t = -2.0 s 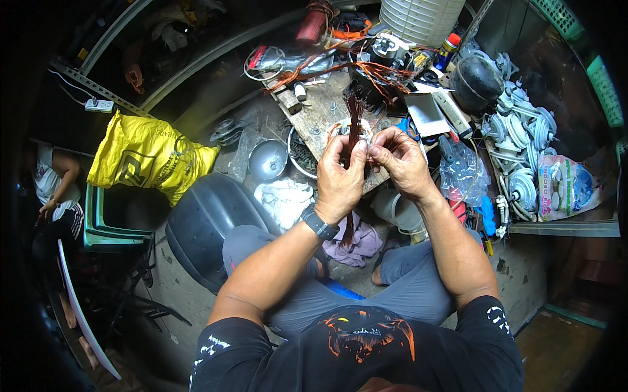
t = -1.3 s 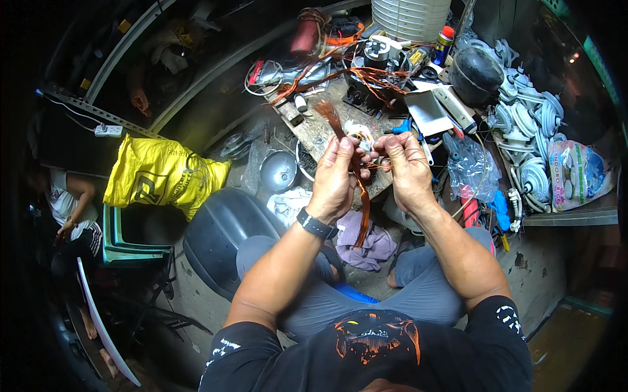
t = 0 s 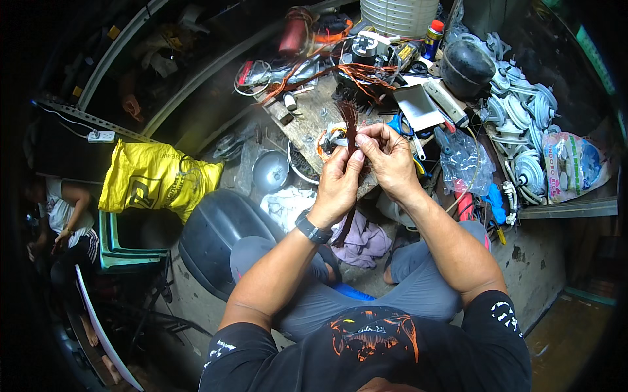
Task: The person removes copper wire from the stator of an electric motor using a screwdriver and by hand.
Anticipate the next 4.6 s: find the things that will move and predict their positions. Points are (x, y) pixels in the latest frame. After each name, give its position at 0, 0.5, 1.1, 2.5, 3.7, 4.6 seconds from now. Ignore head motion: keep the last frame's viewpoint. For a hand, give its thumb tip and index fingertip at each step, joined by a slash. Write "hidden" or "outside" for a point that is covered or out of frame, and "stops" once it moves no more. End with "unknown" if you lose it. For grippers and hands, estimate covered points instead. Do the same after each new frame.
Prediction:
bundle of copper wire strands: (352, 160) (345, 161) (353, 161) (344, 162) (340, 161) (325, 161)
left hand: (360, 154)/(366, 155) (352, 149)/(361, 147) (361, 156)/(364, 155) (352, 148)/(356, 151) (352, 147)/(352, 145) (337, 139)/(333, 139)

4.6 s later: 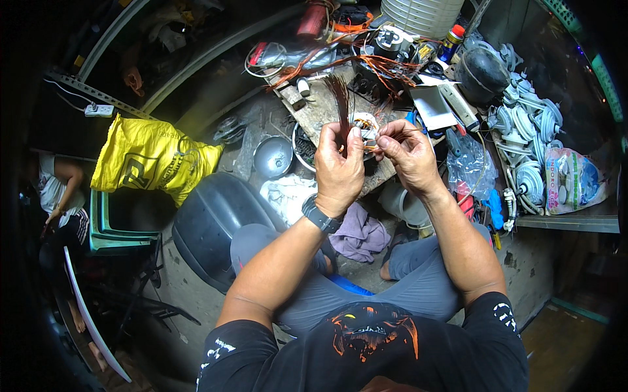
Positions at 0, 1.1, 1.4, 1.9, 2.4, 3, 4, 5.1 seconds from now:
bundle of copper wire strands: (344, 150) (346, 150) (346, 150) (346, 150) (343, 147) (350, 136) (369, 147) (364, 144)
left hand: (359, 129)/(354, 129) (363, 129)/(357, 127) (363, 129)/(357, 128) (363, 129)/(356, 128) (358, 129)/(354, 130) (358, 129)/(361, 135) (386, 158)/(383, 152) (373, 144)/(371, 142)
right hand: (383, 140)/(384, 134) (384, 141)/(384, 132) (384, 140)/(385, 132) (383, 140)/(384, 132) (381, 142)/(382, 131) (388, 144)/(382, 126) (407, 161)/(410, 160) (401, 130)/(394, 126)

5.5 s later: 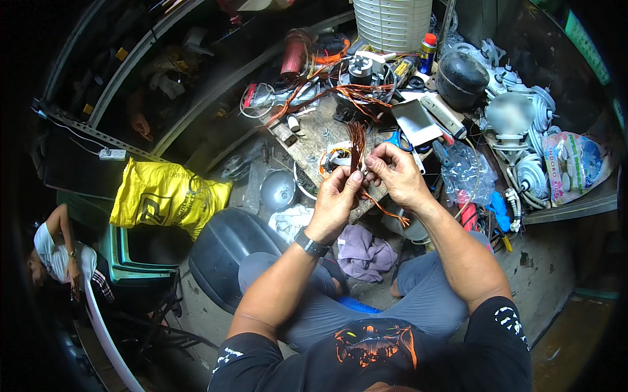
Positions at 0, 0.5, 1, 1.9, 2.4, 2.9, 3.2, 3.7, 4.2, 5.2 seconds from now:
bundle of copper wire strands: (353, 174) (344, 179) (366, 175) (354, 175) stops
right hand: (366, 159)/(369, 164) (368, 159)/(368, 161) (385, 166)/(380, 158) (369, 164)/(367, 162) stops

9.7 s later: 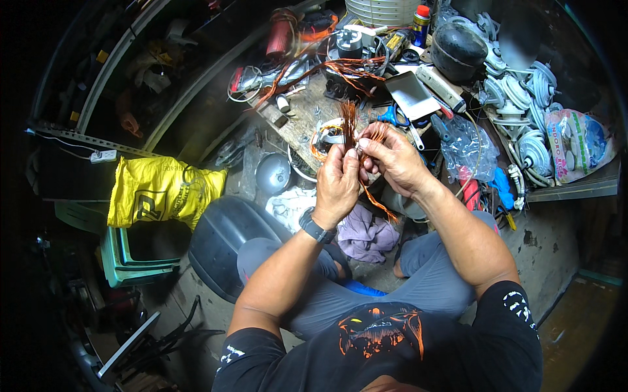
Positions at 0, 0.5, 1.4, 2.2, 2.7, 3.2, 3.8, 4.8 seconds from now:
bundle of copper wire strands: (350, 156) (348, 156) (345, 155) (326, 148) (333, 155) (339, 161) (343, 159) (340, 155)
left hand: (354, 150)/(359, 155) (353, 149)/(357, 150) (351, 148)/(353, 150) (340, 142)/(344, 145) (355, 154)/(358, 158) (352, 162)/(350, 159) (351, 158)/(355, 159) (348, 151)/(350, 154)
right hand: (364, 140)/(363, 139) (364, 141)/(364, 138) (369, 137)/(367, 137) (374, 149)/(367, 120) (394, 149)/(390, 113) (379, 173)/(373, 185) (352, 148)/(356, 149) (355, 142)/(355, 141)

